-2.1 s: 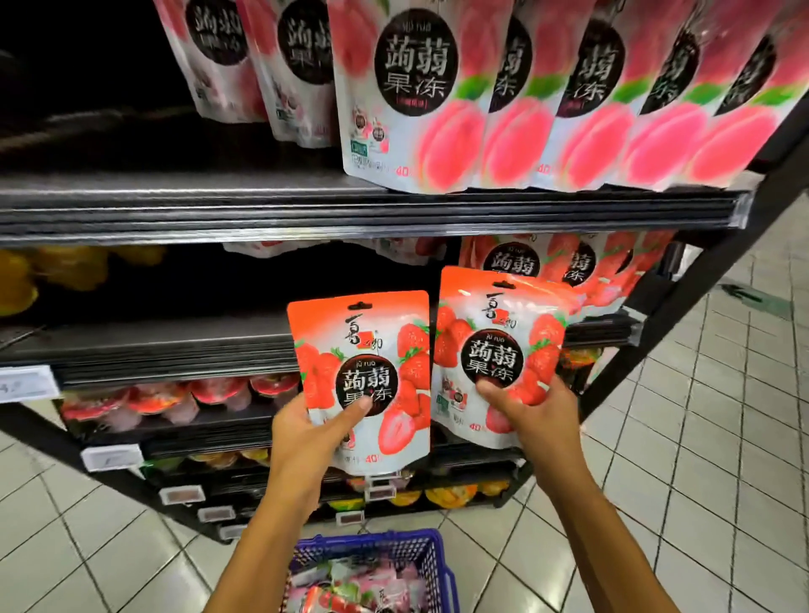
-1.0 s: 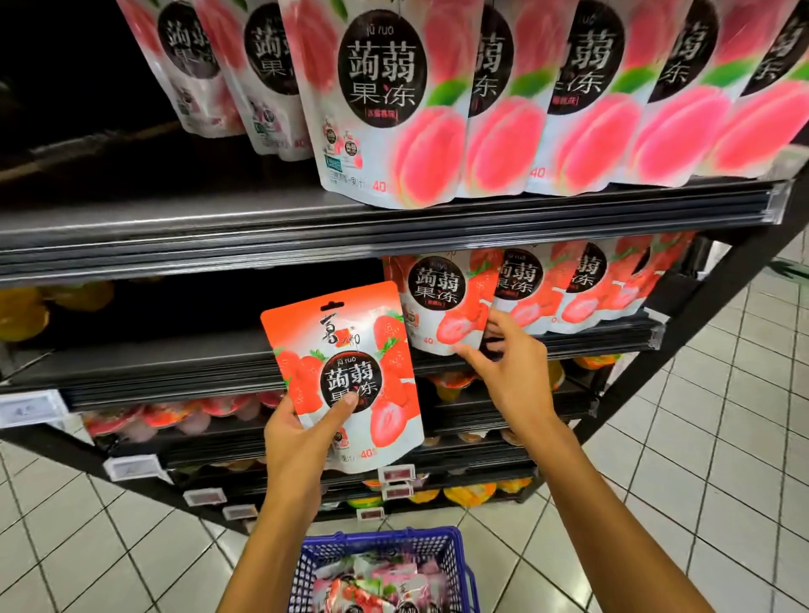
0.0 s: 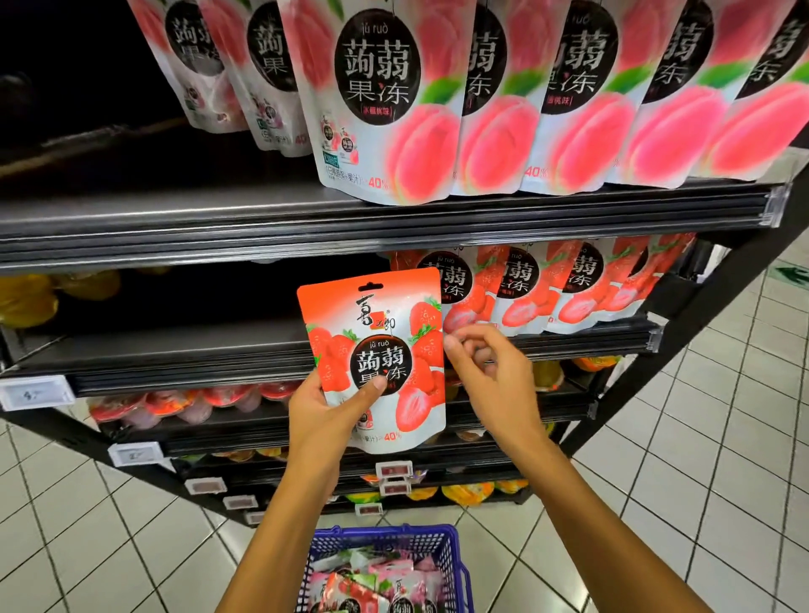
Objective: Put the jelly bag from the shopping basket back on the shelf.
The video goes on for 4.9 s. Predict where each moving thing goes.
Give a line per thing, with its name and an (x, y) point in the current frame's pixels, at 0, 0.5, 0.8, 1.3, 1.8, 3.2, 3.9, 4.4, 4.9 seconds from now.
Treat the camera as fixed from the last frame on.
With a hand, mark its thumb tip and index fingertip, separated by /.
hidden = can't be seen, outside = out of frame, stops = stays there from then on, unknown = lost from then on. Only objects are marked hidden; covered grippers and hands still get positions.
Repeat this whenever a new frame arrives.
red strawberry jelly bag: (377, 361) (368, 318) (363, 291) (370, 291) (370, 302) stops
green plum jelly bag: hidden hidden hidden hidden hidden outside outside (362, 600) outside
red strawberry jelly bag: (351, 597) (351, 597) (351, 597) (351, 597) (351, 597) (351, 597) (367, 604) (415, 592) (418, 599)
left hand: (379, 380)/(367, 362) (342, 344)/(301, 316) (382, 356)/(356, 308) (391, 370)/(367, 313) (386, 371)/(365, 315) outside outside/(347, 612) outside/(362, 590) (354, 585)/(352, 595)
right hand: (451, 337)/(452, 338) (392, 334)/(393, 323) (390, 301)/(388, 298) (420, 331)/(417, 318) (424, 334)/(427, 322) outside (386, 611)/outside (396, 609)/(393, 604) (360, 603)/(367, 606)

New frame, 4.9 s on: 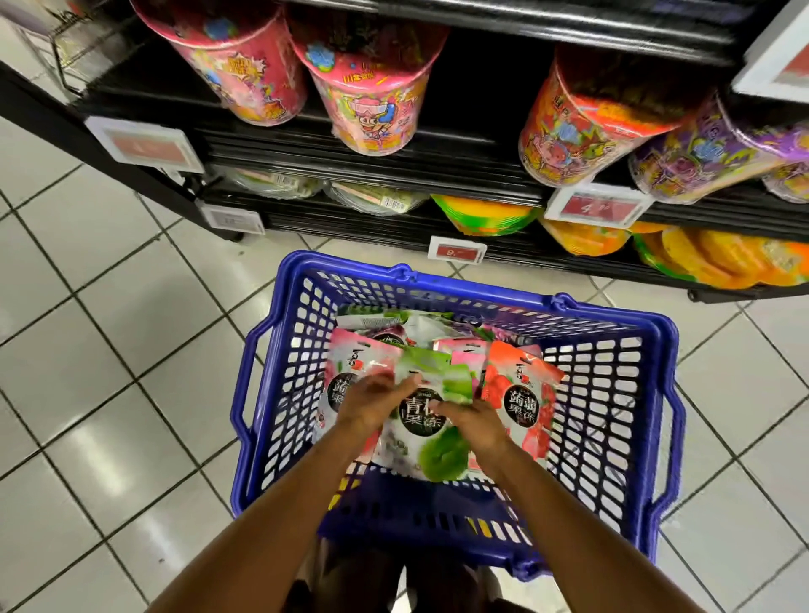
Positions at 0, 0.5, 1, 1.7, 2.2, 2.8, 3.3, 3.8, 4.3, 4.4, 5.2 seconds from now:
green plum jelly bag: (423, 415) (392, 398) (352, 378) (383, 397) hidden hidden hidden hidden hidden hidden hidden
green plum jelly bag: hidden hidden (409, 406) (605, 406) hidden hidden hidden hidden hidden hidden hidden
left hand: (421, 375)/(410, 384) (386, 387)/(369, 375) (352, 375)/(333, 370) (366, 421)/(356, 379) unknown
right hand: (426, 400)/(435, 404) (416, 391)/(415, 387) (417, 409)/(434, 400) (630, 394)/(577, 368) unknown

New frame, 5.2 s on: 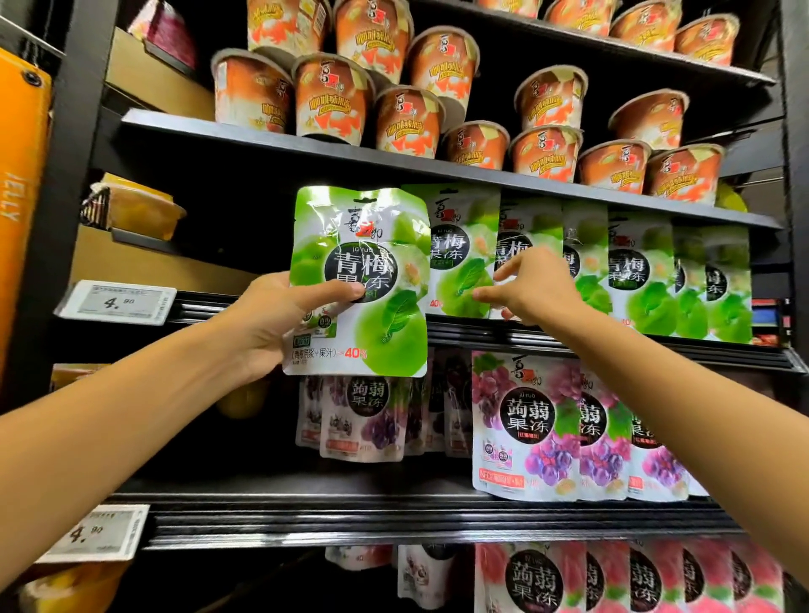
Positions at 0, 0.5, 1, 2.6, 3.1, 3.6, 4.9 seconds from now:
green plum jelly bag: (360, 278) (398, 247) (388, 239) hidden hidden hidden hidden
left hand: (366, 295)/(358, 283) (398, 238)/(374, 243) (421, 313)/(401, 266) (381, 610)/(395, 574) outside unknown
right hand: (468, 292)/(496, 292) (410, 249)/(423, 258) (401, 251)/(410, 251) (459, 548)/(448, 527) outside unknown

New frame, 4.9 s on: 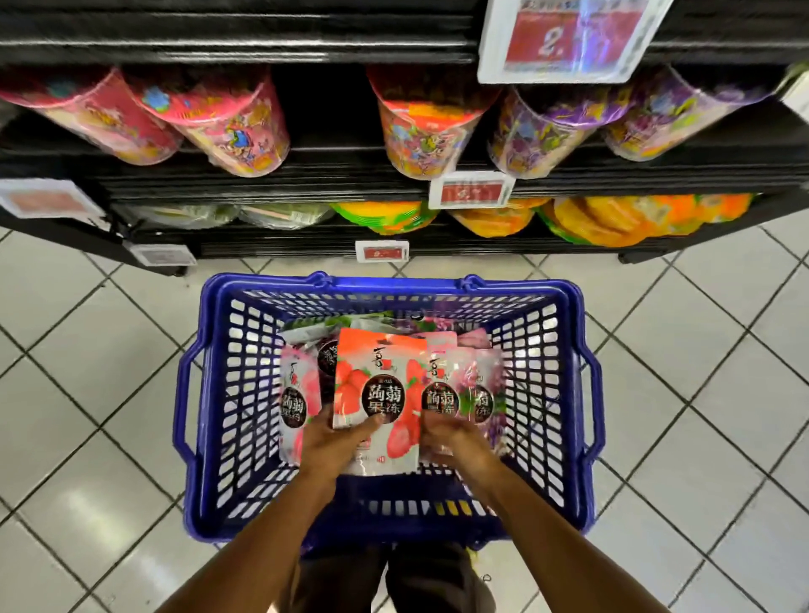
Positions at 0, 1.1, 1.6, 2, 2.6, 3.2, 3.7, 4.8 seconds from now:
red strawberry jelly bag: (380, 399) (329, 395) stops
pink grape jelly bag: (441, 398) (378, 398) (369, 403) (356, 397) hidden hidden hidden hidden
pink grape jelly bag: (482, 399) (471, 398) (455, 407) (475, 408) hidden hidden hidden hidden
left hand: (385, 418)/(366, 408) (372, 402)/(363, 392) (350, 395)/(343, 397) (365, 422)/(350, 404) unknown
right hand: (427, 430)/(415, 422) (462, 408)/(481, 410) (432, 425)/(477, 410) (443, 440)/(457, 421) unknown

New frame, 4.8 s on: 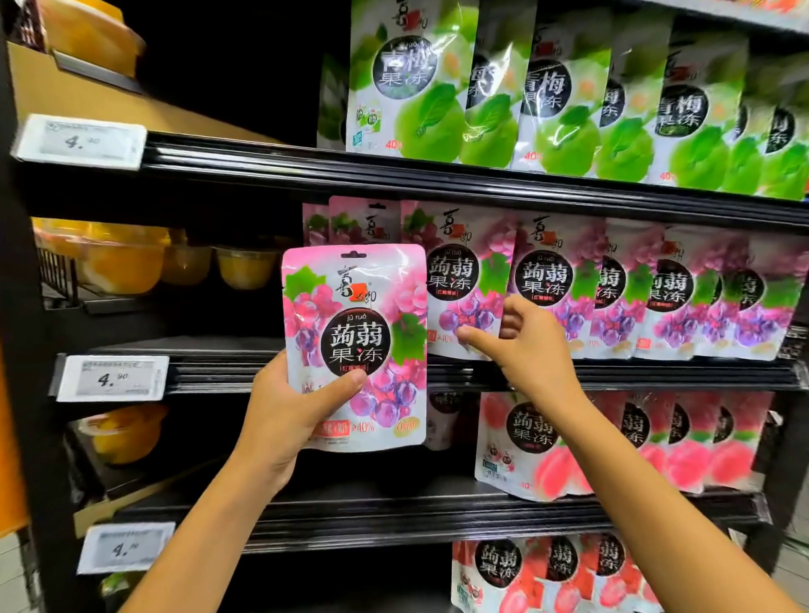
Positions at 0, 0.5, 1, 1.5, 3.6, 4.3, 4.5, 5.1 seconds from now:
pink grape jelly bag: (355, 346) (356, 347) (389, 314) (406, 271) hidden hidden hidden hidden
pink grape jelly bag: (456, 277) (453, 275) (473, 276) stops
left hand: (368, 384)/(346, 348) (371, 382)/(349, 350) (387, 318)/(368, 309) (404, 351)/(395, 307) outside outside outside outside
right hand: (457, 332)/(488, 330) (472, 331)/(499, 305) (429, 334)/(430, 318) (434, 287)/(437, 278) outside outside outside outside

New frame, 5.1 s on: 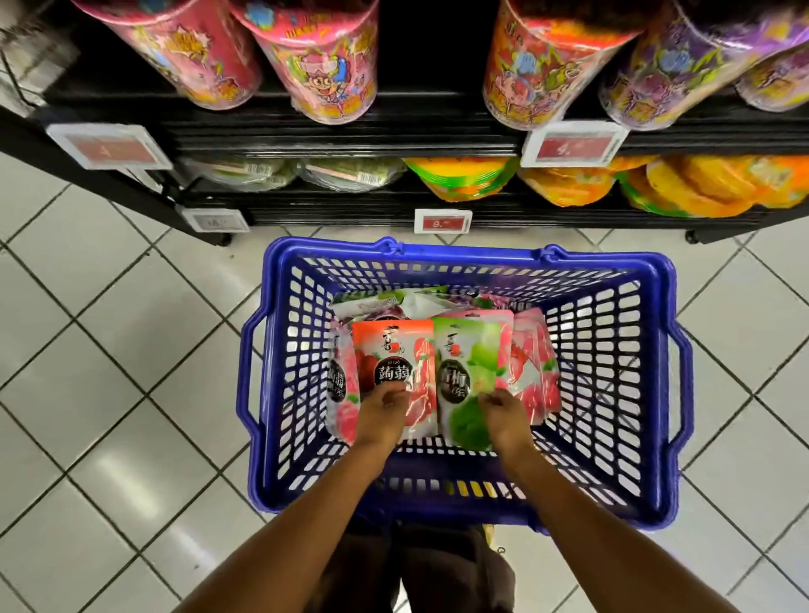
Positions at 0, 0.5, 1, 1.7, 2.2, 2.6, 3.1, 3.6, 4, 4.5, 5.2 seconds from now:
green plum jelly bag: (465, 380) (393, 388) (370, 385) (378, 387) hidden hidden hidden hidden hidden hidden hidden
green plum jelly bag: (369, 305) (369, 305) (366, 307) (542, 392) hidden hidden hidden hidden hidden hidden hidden
left hand: (405, 397)/(408, 386) (405, 399)/(372, 390) (372, 401)/(361, 386) (345, 391)/(351, 394) unknown
right hand: (480, 398)/(473, 396) (469, 366)/(460, 345) (380, 297)/(383, 302) (559, 442)/(573, 380) unknown

